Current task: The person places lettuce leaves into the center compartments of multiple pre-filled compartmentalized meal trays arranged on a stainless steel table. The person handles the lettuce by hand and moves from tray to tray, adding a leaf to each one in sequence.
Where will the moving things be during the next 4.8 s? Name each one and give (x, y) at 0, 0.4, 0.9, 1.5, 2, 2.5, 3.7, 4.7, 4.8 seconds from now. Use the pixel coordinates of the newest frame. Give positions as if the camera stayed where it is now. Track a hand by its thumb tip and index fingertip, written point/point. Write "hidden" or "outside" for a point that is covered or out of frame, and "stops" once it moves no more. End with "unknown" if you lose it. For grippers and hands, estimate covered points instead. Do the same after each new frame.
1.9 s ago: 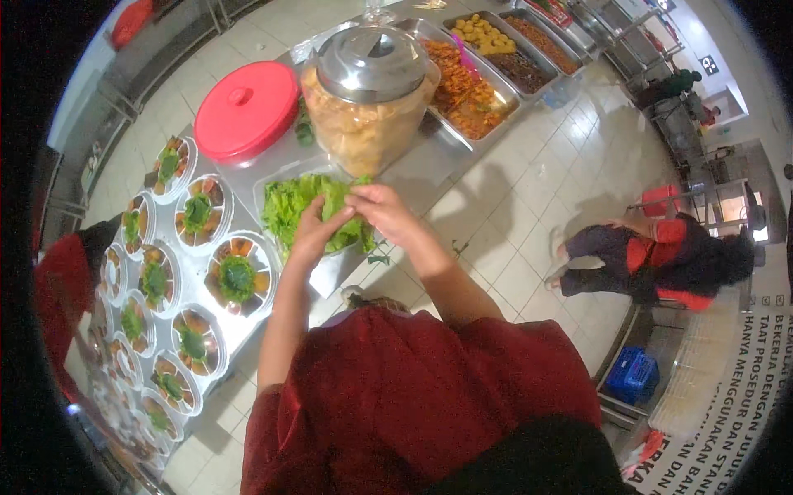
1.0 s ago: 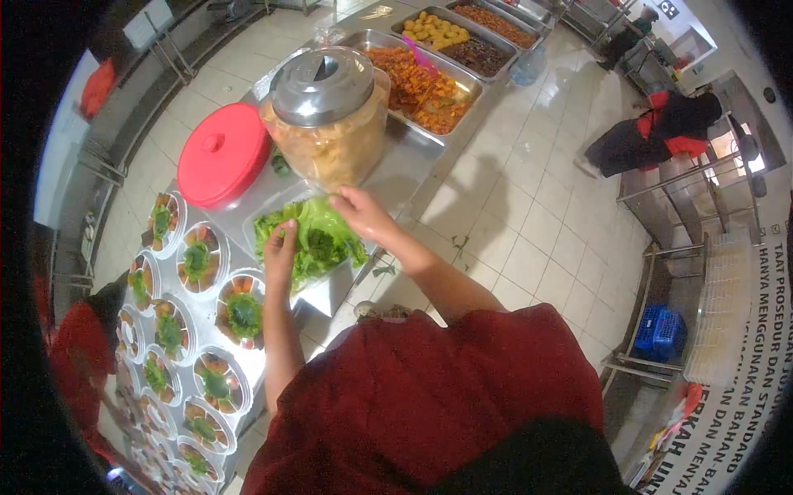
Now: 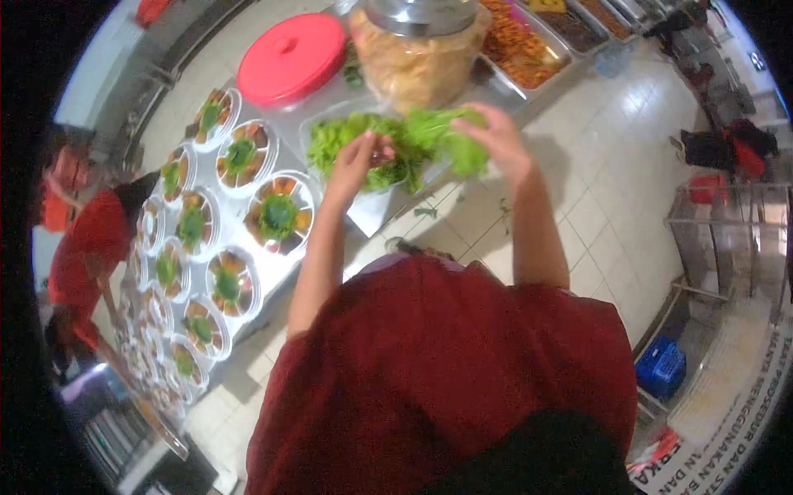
green lettuce leaf: (446, 136) (522, 141) (453, 185) (259, 255) (232, 313) (174, 219) (177, 173) stops
left hand: (371, 132)/(388, 141) (366, 150)/(377, 153) (424, 178)/(419, 156) (238, 256)/(245, 249) (215, 312)/(222, 308) (166, 231)/(170, 228) (178, 186)/(178, 186) (180, 180)/(183, 183) (181, 180)/(181, 179)
right hand: (453, 123)/(452, 114) (513, 143)/(514, 140) (456, 156)/(451, 158) (278, 227)/(277, 220) (235, 290)/(234, 283) (178, 195)/(177, 195) (175, 160)/(173, 160) (179, 165)/(179, 168) (178, 164)/(178, 167)

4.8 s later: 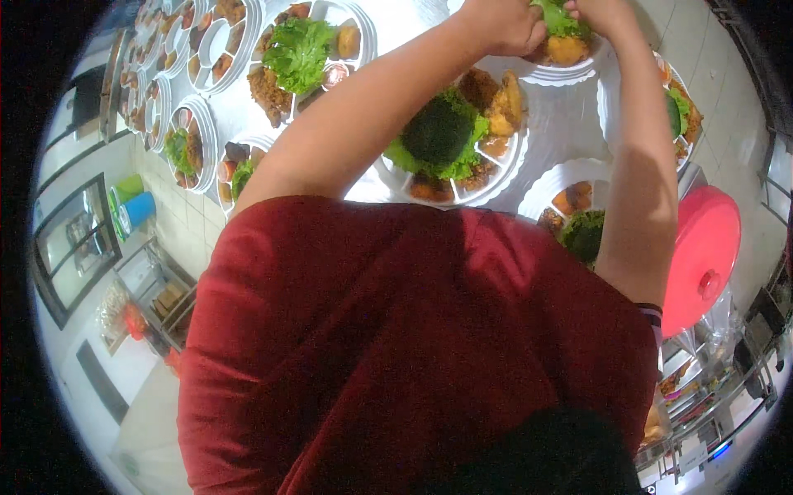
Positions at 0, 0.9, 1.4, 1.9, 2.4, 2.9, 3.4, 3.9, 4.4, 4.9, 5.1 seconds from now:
green lettuce leaf: (558, 17) (537, 5) stops
green lettuce leaf: hidden hidden hidden hidden (571, 375) (597, 425) (577, 443) (517, 416) (457, 382) (238, 288) (211, 230)
left hand: (537, 24)/(530, 9) (265, 13)/outside (298, 329)/(315, 316) (376, 389)/(387, 377) (532, 427)/(541, 420) (577, 424)/(587, 406) (549, 446)/(570, 432) (488, 414)/(498, 396) (357, 383)/(368, 360) (242, 297)/(247, 281) (210, 246)/(218, 228)
right hand: (570, 4)/outside (678, 334)/(685, 312) outside (570, 399)/(576, 395) (581, 379)/(586, 373) (596, 433)/(599, 427) (577, 451)/(586, 435) (556, 417)/(564, 407) (465, 377)/(477, 372) (247, 308)/(241, 284) (215, 250)/(218, 193)

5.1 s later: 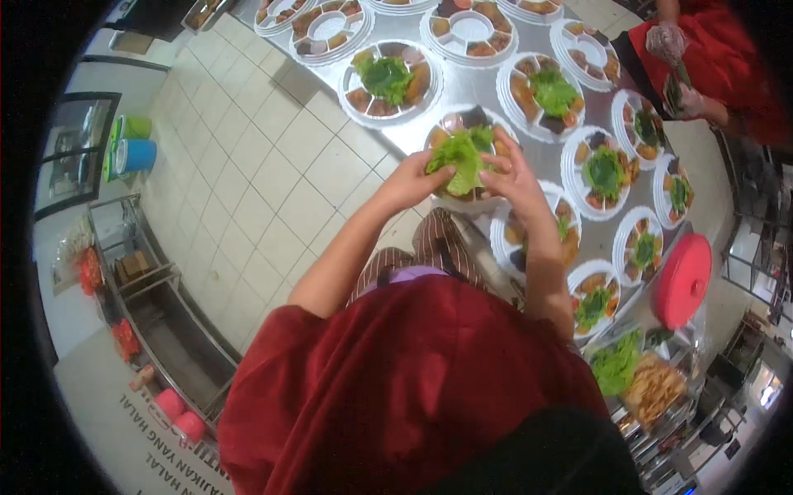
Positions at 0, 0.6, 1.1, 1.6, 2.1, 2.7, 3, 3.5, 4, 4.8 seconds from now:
green lettuce leaf: (461, 157) outside (469, 6) (471, 11) (470, 12) (479, 14) (475, 15) (472, 12) (491, 14) (581, 104)
left hand: (452, 170)/(454, 161) (461, 19)/(460, 9) (462, 11)/(463, 2) (474, 40)/(483, 31) (472, 35)/(471, 32) (473, 31)/(477, 30) (477, 36)/(486, 29) (446, 29)/(455, 28) (456, 26)/(464, 28) (479, 38)/(489, 32)
right hand: (484, 173)/(497, 134) (482, 23)/(490, 12) (486, 32)/(496, 30) (497, 37)/(497, 37) (496, 42)/(497, 37) (498, 26)/(503, 31) (491, 26)/(494, 23) (491, 38)/(490, 29) (548, 159)/(546, 152) (602, 402)/(600, 403)

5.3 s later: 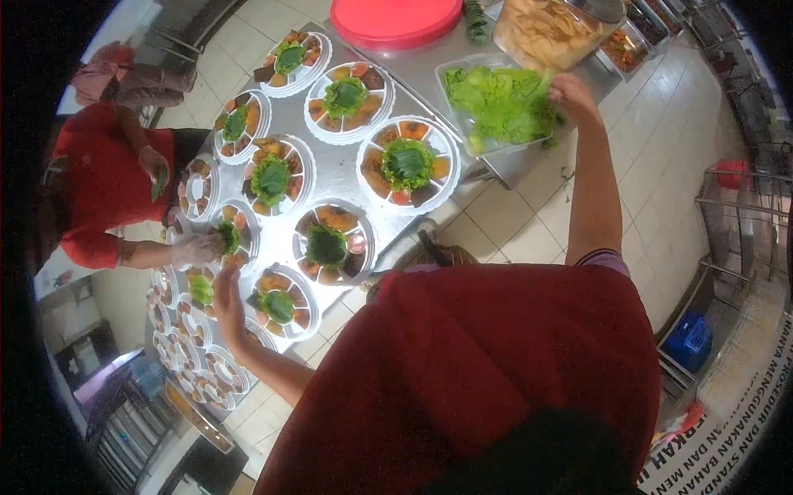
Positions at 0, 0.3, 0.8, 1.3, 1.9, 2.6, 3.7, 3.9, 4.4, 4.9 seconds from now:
green lettuce leaf: (535, 92) (550, 75) (538, 122) (551, 123) (570, 145) (622, 206) (246, 328) (241, 325) (208, 295) (210, 282)
left hand: (232, 278)/(230, 266) (265, 232)/(268, 219) (518, 116)/(518, 117) (541, 93)/(532, 102) (579, 130)/(559, 114) (507, 182)/(505, 174) (233, 334)/(236, 311) (228, 334)/(226, 319) (207, 303)/(202, 299) (210, 293)/(202, 289)
right hand: (552, 76)/(551, 76) (579, 61)/(567, 55) (542, 119)/(542, 90) (576, 130)/(570, 114) (588, 136)/(573, 123) (634, 211)/(635, 204) (229, 320)/(225, 313) (229, 312)/(222, 305) (205, 286)/(202, 285) (209, 273)/(207, 274)

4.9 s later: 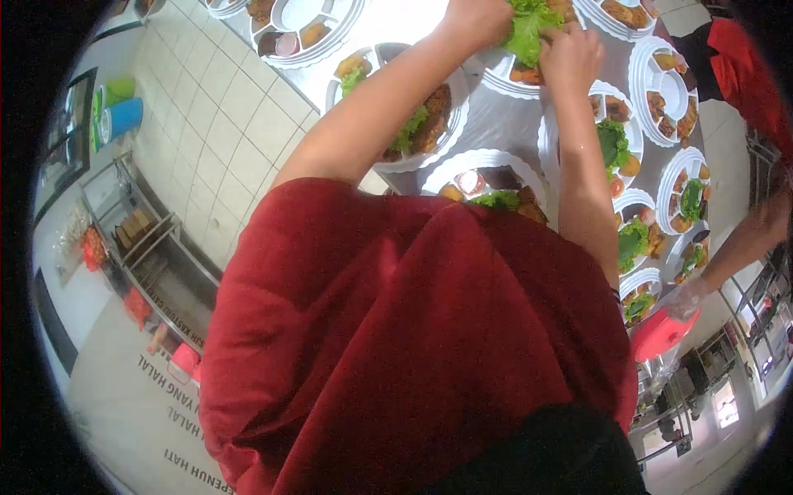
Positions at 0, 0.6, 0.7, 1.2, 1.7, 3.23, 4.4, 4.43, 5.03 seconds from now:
green lettuce leaf: (530, 27) (526, 27) (519, 30) (518, 33) (515, 36) (529, 30) stops
left hand: (505, 14)/outside (506, 6)/outside (505, 11)/outside (498, 18)/(503, 19) (495, 23)/(504, 21) (521, 5)/outside (543, 196)/(564, 161) (550, 210)/(571, 175) (582, 268)/(611, 239)
right hand: (551, 40)/(548, 28) (517, 38)/(515, 27) (509, 35)/(508, 22) (526, 32)/(522, 28) (525, 41)/(525, 41) (568, 368)/(578, 361) (578, 404)/(577, 405) (579, 400)/(577, 400) (571, 384)/(570, 383)

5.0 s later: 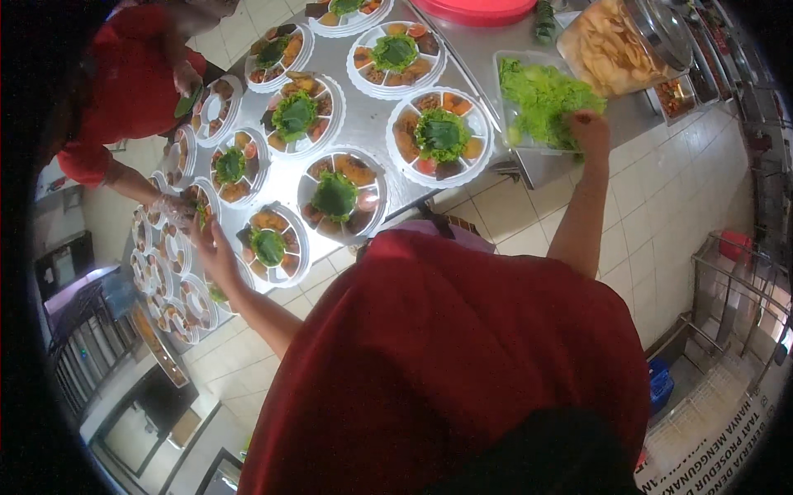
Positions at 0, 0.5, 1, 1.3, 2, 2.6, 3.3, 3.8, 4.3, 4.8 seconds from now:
green lettuce leaf: hidden (582, 110) (578, 117) (595, 112) (610, 120) (458, 103) (290, 236) (274, 351) (256, 339) (219, 320)
left hand: (214, 223)/(196, 214) (227, 199)/(205, 189) (241, 215)/(218, 205) (290, 192)/(267, 176) (370, 173)/(369, 154) (433, 97)/(465, 95) (292, 250)/(288, 225) (285, 367)/(267, 351) (261, 347)/(258, 337) (219, 327)/(220, 323)
right hand: (570, 115)/(575, 115) (591, 106)/(592, 112) (590, 109)/(592, 108) (623, 87)/(628, 87) (633, 114)/(635, 107) (497, 130)/(499, 106) (308, 236)/(297, 209) (271, 338)/(270, 335) (246, 328)/(246, 327) (216, 309)/(207, 307)

